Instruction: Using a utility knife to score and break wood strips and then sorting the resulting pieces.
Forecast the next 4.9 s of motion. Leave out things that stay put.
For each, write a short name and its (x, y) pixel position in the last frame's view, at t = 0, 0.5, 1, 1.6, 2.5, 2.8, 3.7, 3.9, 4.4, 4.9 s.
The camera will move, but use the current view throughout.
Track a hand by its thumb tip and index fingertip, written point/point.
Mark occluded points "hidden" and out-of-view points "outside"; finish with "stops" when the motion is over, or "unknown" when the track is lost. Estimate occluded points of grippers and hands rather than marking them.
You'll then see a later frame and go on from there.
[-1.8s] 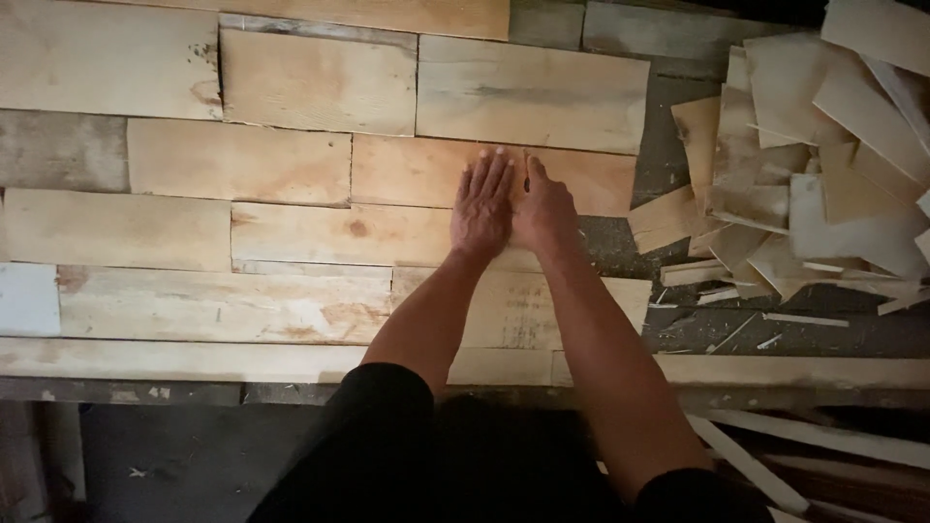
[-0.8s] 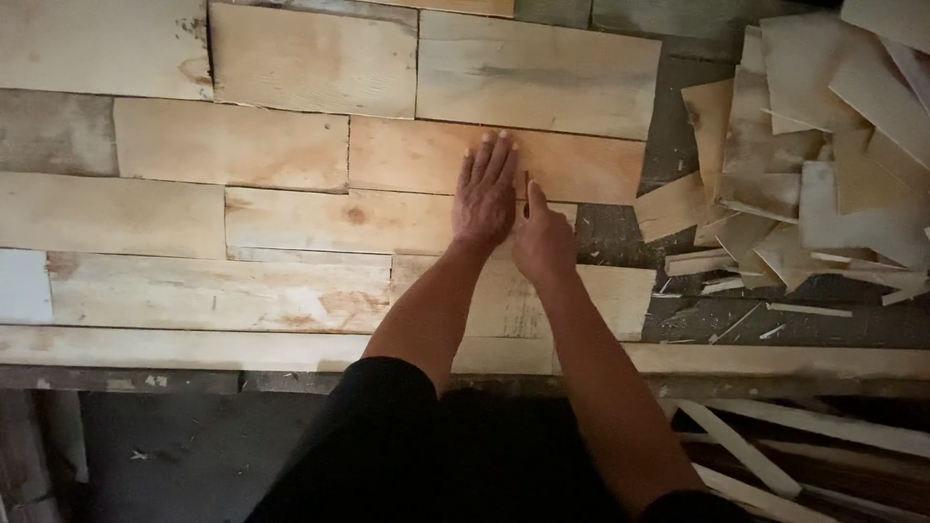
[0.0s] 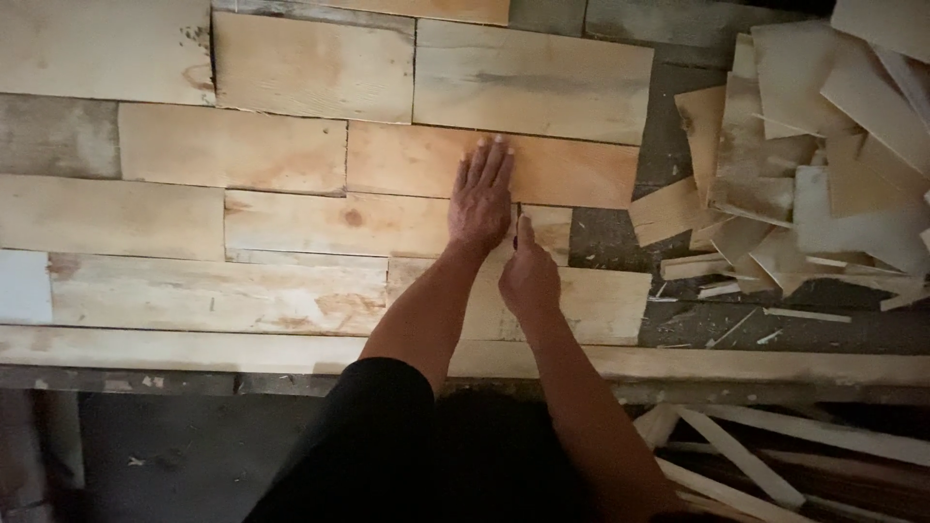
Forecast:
red utility knife: (517, 230) (523, 178) (523, 166) (526, 161) (519, 213) (517, 219) (522, 163) (524, 160) (523, 155) (516, 213)
right hand: (517, 258)/(529, 216) (518, 201)/(536, 159) (518, 188)/(536, 149) (517, 195)/(531, 152) (525, 241)/(530, 195) (524, 248)/(527, 203) (521, 184)/(532, 141) (522, 183)/(536, 141) (519, 185)/(531, 135) (521, 244)/(528, 196)

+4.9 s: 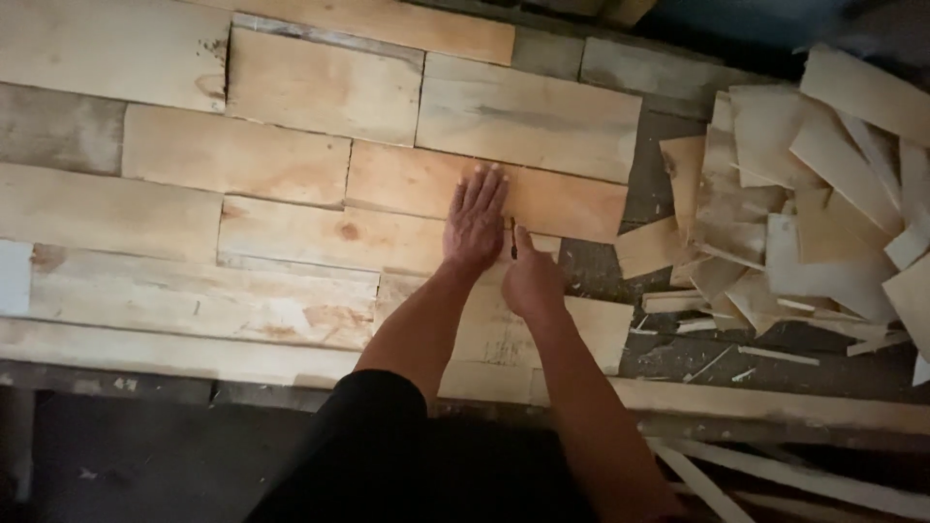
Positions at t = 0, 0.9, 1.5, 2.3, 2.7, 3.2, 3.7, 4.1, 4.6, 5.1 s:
red utility knife: (513, 241) (628, 212) (599, 218) (741, 408) (744, 418) (720, 385) (694, 375) (697, 378) (696, 378) (676, 380)
small orange wood offcut: (568, 205) (568, 205) (574, 210) (717, 342) (713, 354) (684, 324) (663, 312) (663, 317) (665, 315) (638, 318)
left hand: (501, 210)/(504, 170) (509, 209)/(507, 170) (505, 210)/(504, 174) (515, 221)/(497, 178) (509, 245)/(499, 204) (446, 330)/(405, 301) (438, 324)/(408, 281) (440, 324)/(411, 277) (439, 321)/(409, 275) (463, 335)/(431, 292)
right hand: (516, 270)/(525, 225) (618, 228)/(637, 216) (601, 242)/(602, 226) (736, 403)/(741, 388) (739, 412)/(741, 397) (719, 373)/(714, 354) (694, 370)/(704, 343) (692, 373)/(697, 352) (694, 372)/(699, 354) (676, 374)/(677, 359)

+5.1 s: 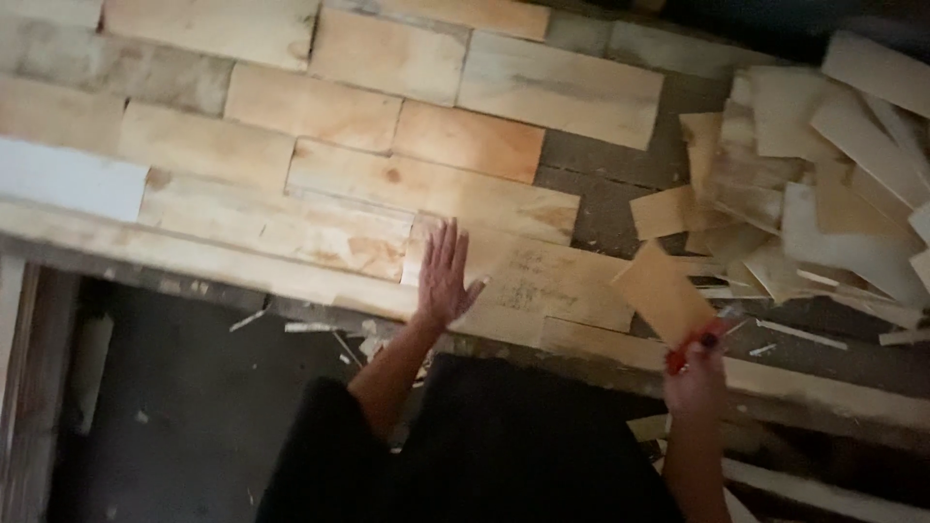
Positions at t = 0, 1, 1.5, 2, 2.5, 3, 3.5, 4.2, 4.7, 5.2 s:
red utility knife: (697, 344) (865, 341) (891, 352) (818, 330) (821, 338) stops
small orange wood offcut: (664, 295) (826, 336) (922, 338) stops
wide pale wood sheet: outside outside outside outside outside outside (829, 280) (798, 295) (791, 281) (791, 281)
left hand: (488, 276)/(462, 229) (667, 369)/(671, 343) (666, 372)/(663, 351) (672, 375)/(669, 355) (694, 368)/(684, 343) (792, 360)/(769, 333) (798, 299)/(791, 293) (771, 297)/(764, 286) (766, 283)/(760, 280) (763, 280)/(753, 273)
right hand: (699, 340)/(701, 328) (849, 355)/(850, 350) (882, 367)/(891, 359) (825, 343)/(821, 325) outside outside outside outside outside outside

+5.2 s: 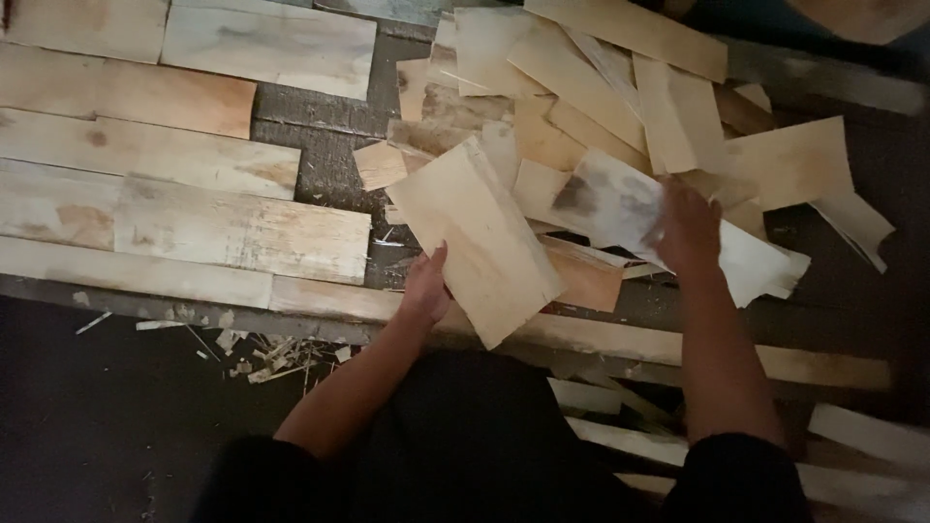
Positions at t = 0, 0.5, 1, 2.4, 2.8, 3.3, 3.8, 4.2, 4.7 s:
wide pale wood sheet: (475, 241) (467, 254) (489, 214) (457, 171) (423, 175) (392, 132) (252, 111) (168, 98) (180, 100)
gray-stained wood strip: (661, 221) (551, 234) (478, 255) (362, 213) (322, 235) (292, 206) (58, 164) (47, 107) (56, 90)
long wood strip with a knot: (541, 193) (541, 193) (646, 216) (474, 247) (448, 252) (412, 191) (170, 156) (155, 134) (157, 136)
left hand: (440, 243)/(452, 238) (452, 235)/(467, 240) (458, 254)/(462, 250) (443, 249)/(447, 243) (417, 252)/(417, 239) (418, 251)/(417, 239) (175, 196)/(157, 192) (147, 164)/(135, 157) (156, 185)/(118, 171)
right hand: (646, 243)/(664, 183) (588, 200)/(596, 176) (648, 248)/(656, 195) (494, 281)/(505, 240) (485, 267)/(494, 221) (501, 208)/(516, 170) (549, 229)/(561, 231) (539, 259)/(545, 249) (533, 254)/(541, 248)

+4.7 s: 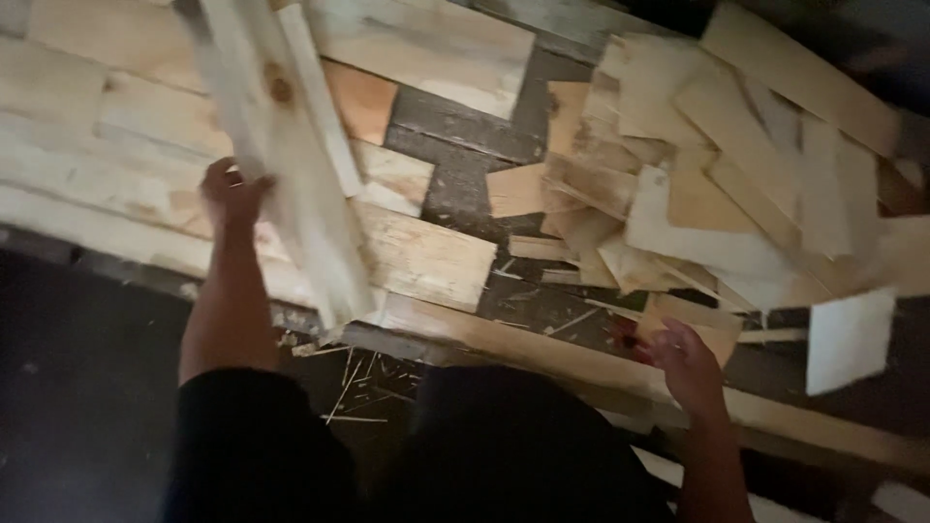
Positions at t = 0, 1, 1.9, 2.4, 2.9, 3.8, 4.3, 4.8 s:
gray-stained wood strip: (218, 94) (315, 153) stops
long wood strip with a knot: (291, 138) (324, 161) stops
short whitish wood strip: (695, 237) (688, 220) (602, 263) (608, 208) (614, 278) (616, 292) (615, 283) hidden
tan wood strip: (738, 145) (738, 145) (791, 168) (617, 268) (601, 297) (607, 305) (603, 303) (613, 299)
broad tan wood sheet: (702, 196) (702, 196) (702, 196) (702, 196) (702, 196) (702, 196) (747, 177) (706, 236)
left hand: (272, 181)/(235, 161) (651, 327)/(641, 310) (632, 309)/(631, 307) (644, 289)/(642, 279) (612, 308)/(610, 290) (615, 308)/(615, 291) (607, 306)/(599, 288) (624, 306)/(626, 291)
right hand: (666, 335)/(667, 323) (762, 282)/(764, 268) (880, 274)/(885, 262) (700, 301)/(699, 284) (812, 222)/(820, 195) (823, 203)/(847, 175) (814, 234)/(820, 210) (823, 271)/(852, 239)

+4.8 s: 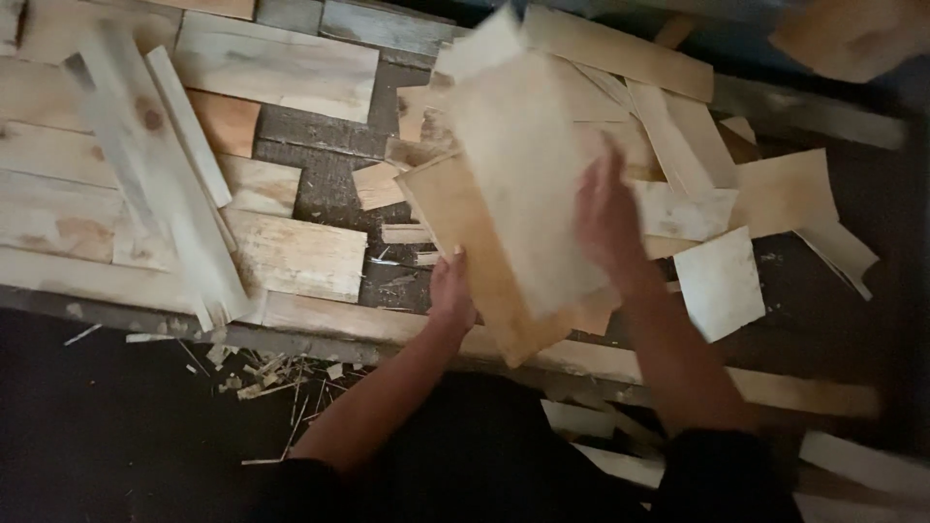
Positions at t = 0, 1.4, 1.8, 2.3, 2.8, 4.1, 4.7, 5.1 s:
tan wood strip: (468, 254) hidden (234, 277) (214, 276) stops
broad tan wood sheet: (530, 182) (213, 209) (175, 193) stops
long mottled wood strip: (668, 208) (668, 208) (668, 208) (668, 208) (547, 170) (460, 256) (423, 260) (426, 254)
pale rectangular wood piece: hidden (600, 143) (600, 143) (600, 143) (600, 143) (561, 193) (590, 161) (607, 162)
left hand: (460, 249)/(468, 240) (188, 212)/(170, 217) (150, 187)/(140, 183) (148, 186)/(132, 189) (315, 246)/(308, 239) (435, 261)/(438, 269) (400, 256)/(408, 249) (406, 257)/(414, 248)
right hand: (585, 173)/(603, 144) (509, 274)/(507, 268) (516, 281)/(521, 276) (566, 208)/(566, 165) (582, 218)/(589, 156) (598, 240)/(631, 169) (623, 203)/(648, 175) (623, 211)/(655, 170)

